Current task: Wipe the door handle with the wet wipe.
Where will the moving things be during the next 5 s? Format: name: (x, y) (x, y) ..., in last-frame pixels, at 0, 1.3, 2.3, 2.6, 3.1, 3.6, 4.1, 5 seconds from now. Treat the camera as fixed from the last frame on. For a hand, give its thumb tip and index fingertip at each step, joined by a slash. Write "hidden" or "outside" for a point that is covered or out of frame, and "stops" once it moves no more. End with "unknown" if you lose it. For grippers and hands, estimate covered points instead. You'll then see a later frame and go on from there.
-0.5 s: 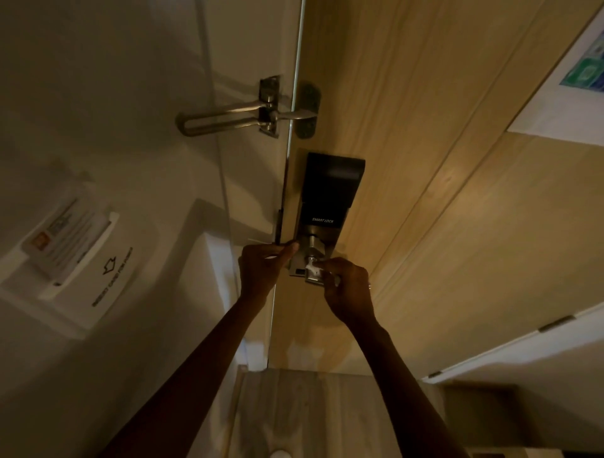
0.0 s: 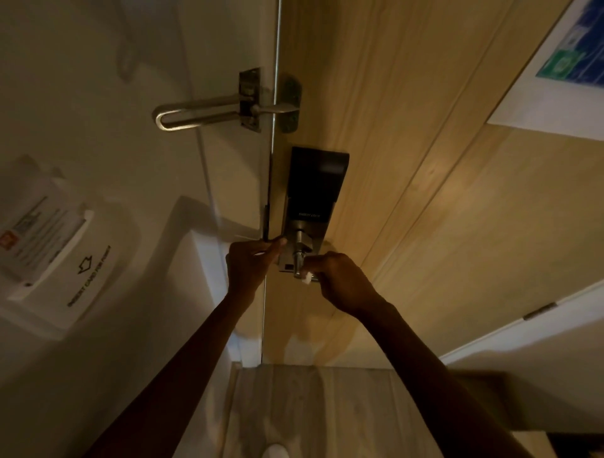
white wet wipe: (309, 277) (362, 273) (335, 290) (361, 279) (323, 267) (319, 268) (310, 268) (344, 300)
right hand: (322, 273)/(302, 278) (367, 287)/(360, 261) (324, 290)/(331, 285) (356, 276)/(362, 273) (313, 262)/(313, 262) (312, 261)/(309, 271) (309, 265)/(312, 277) (348, 296)/(340, 293)

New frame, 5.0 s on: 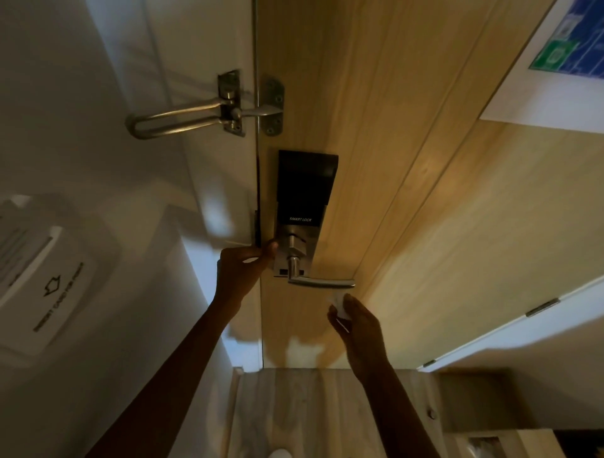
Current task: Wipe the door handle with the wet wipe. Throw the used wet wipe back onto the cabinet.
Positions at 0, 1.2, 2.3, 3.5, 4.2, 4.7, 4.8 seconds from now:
white wet wipe: (341, 304) (307, 298) (298, 286) (305, 281) (356, 288) (402, 303) (425, 312)
left hand: (274, 246)/(273, 255) (254, 225)/(270, 243) (253, 225)/(272, 249) (260, 237)/(271, 251) (262, 242)/(271, 256) (300, 295)/(299, 297) (335, 308)/(334, 310)
right hand: (345, 300)/(336, 297) (307, 299)/(299, 292) (290, 283)/(290, 273) (301, 283)/(303, 275) (357, 286)/(350, 282) (401, 298)/(395, 295) (423, 307)/(419, 303)

